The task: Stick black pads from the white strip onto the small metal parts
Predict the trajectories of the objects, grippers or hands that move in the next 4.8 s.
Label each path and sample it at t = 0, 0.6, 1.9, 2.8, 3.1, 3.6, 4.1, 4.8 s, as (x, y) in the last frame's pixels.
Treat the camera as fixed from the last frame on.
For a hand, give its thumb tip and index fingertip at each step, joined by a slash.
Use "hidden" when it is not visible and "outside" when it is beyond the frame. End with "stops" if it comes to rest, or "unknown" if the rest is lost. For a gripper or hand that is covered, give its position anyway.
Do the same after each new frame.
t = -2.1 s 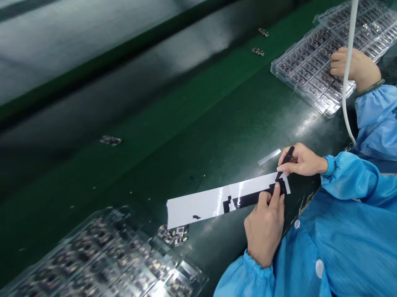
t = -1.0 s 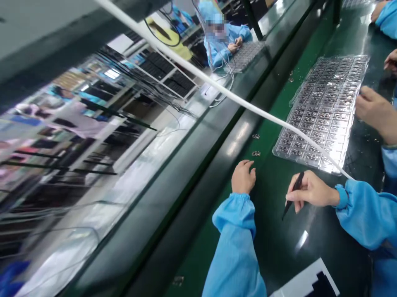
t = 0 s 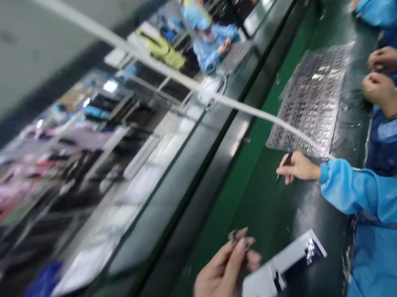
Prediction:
black tweezers: (285, 167) (290, 213) (291, 215) (291, 216) (291, 217) (290, 201) (291, 205) (304, 218)
small metal part: (236, 238) (283, 250) (277, 251) (275, 255) (272, 260) (250, 255) (196, 272) (196, 272)
left hand: (254, 249)/(253, 238) (293, 236)/(291, 231) (292, 238)/(289, 228) (293, 237)/(290, 230) (293, 238)/(289, 231) (264, 237)/(262, 233) (205, 257)/(198, 257) (318, 250)/(313, 236)
right hand: (272, 177)/(280, 174) (280, 224)/(288, 213) (282, 229)/(289, 220) (283, 231)/(290, 221) (284, 231)/(289, 222) (281, 212)/(287, 204) (280, 214)/(287, 206) (299, 232)/(303, 221)

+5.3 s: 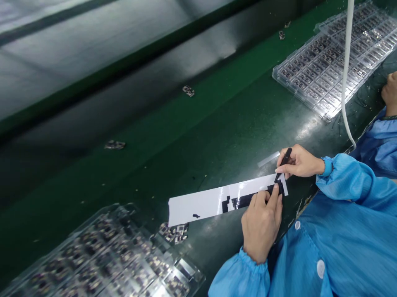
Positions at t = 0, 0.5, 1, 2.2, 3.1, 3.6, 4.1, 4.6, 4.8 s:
black tweezers: (283, 164) (280, 144) (269, 123) (269, 155) (268, 154) (267, 156) (271, 149) (270, 145) (267, 148)
small metal part: (189, 91) (189, 91) (159, 81) (255, 179) (254, 179) (255, 179) (252, 179) (113, 153) (113, 153)
left hand: (278, 198)/(276, 187) (266, 201)/(266, 188) (185, 96)/(176, 98) (261, 180)/(255, 174) (261, 180)/(258, 174) (260, 176)/(259, 177) (256, 176)/(255, 177) (117, 116)/(122, 120) outside/(50, 117)
right hand: (275, 176)/(279, 168) (269, 149)/(275, 148) (259, 123)/(265, 128) (257, 160)/(265, 156) (256, 159)/(264, 156) (257, 161)/(265, 158) (260, 153)/(267, 151) (257, 150)/(265, 148) (256, 153)/(263, 152)

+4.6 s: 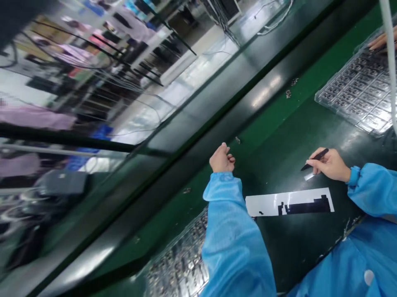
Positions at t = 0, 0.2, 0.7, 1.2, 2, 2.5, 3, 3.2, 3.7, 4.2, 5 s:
black tweezers: (315, 159) (313, 162) (285, 218) (300, 202) (325, 178) (331, 176) (331, 176) (330, 177) (330, 173) (311, 149) (312, 143)
small metal part: (288, 94) (288, 94) (288, 94) (288, 94) (288, 94) (288, 94) (288, 94) (288, 94) (288, 94) (288, 94) (242, 127)
left hand: (226, 142)/(227, 144) (190, 149)/(208, 146) (151, 199)/(178, 170) unknown
right hand: (304, 164)/(310, 161) (304, 167)/(309, 165) (276, 240)/(278, 228) (290, 224)/(294, 212) (316, 187)/(321, 180) (322, 186)/(327, 179) (321, 185)/(327, 180) (322, 186)/(327, 180) (322, 178)/(328, 176) (300, 152)/(306, 152) (304, 146)/(308, 148)

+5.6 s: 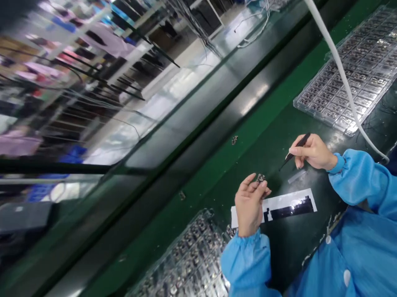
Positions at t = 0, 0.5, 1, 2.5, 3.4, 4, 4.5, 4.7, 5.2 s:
black tweezers: (295, 151) (287, 169) (285, 171) (288, 159) (292, 157) (314, 179) (313, 179) (313, 176) (302, 175)
small metal part: (261, 178) (275, 190) (271, 191) hidden (192, 206) stops
small metal part: (234, 139) (234, 139) (234, 139) (234, 139) (263, 212) (315, 214) (315, 214) (314, 213) (287, 194)
left hand: (266, 181)/(259, 176) (282, 188)/(279, 184) (281, 187)/(278, 185) (202, 167)/(196, 170) (268, 215)/(268, 208) (313, 219)/(314, 219) (313, 218)/(314, 220) (313, 219)/(315, 219) (294, 197)/(293, 192)
right hand: (288, 152)/(292, 152) (277, 174)/(285, 171) (276, 175)/(283, 172) (280, 162)/(284, 163) (285, 164)/(291, 160) (306, 188)/(310, 181) (304, 188)/(309, 183) (305, 183)/(310, 179) (294, 177)/(299, 175)

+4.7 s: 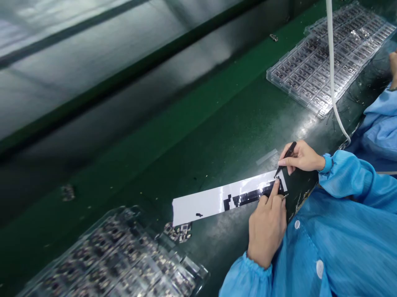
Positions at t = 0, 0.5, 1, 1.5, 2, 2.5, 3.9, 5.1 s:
black tweezers: (285, 158) (273, 156) (271, 157) (272, 160) (272, 161) (274, 147) (285, 161) (271, 118)
small metal part: (284, 196) (254, 177) (256, 177) (256, 177) (256, 177) (234, 168) (41, 169) (41, 169)
left hand: (282, 203)/(283, 204) (262, 182)/(260, 178) (262, 182)/(263, 180) (266, 186)/(261, 178) (264, 185)/(262, 180) (242, 172)/(241, 170) (284, 195)/(279, 183) unknown
right hand: (276, 165)/(282, 162) (264, 157)/(270, 157) (261, 161)/(267, 160) (260, 168)/(268, 165) (260, 170)/(268, 166) (264, 152)/(269, 151) (277, 171)/(282, 165) (263, 116)/(268, 123)

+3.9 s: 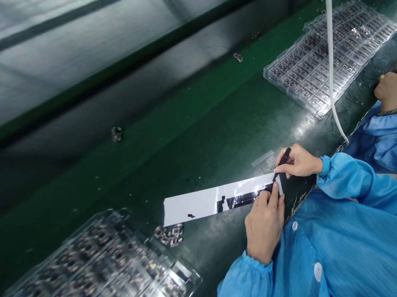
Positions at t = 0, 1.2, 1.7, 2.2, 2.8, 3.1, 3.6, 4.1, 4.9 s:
black tweezers: (282, 163) (268, 119) (273, 117) (279, 115) (262, 149) (263, 148) (262, 150) (266, 138) (283, 161)
small metal part: (238, 57) hidden hidden hidden (243, 167) (245, 166) (245, 167) (173, 135) (128, 128)
right hand: (273, 174)/(278, 167) (259, 116)/(264, 124) unknown

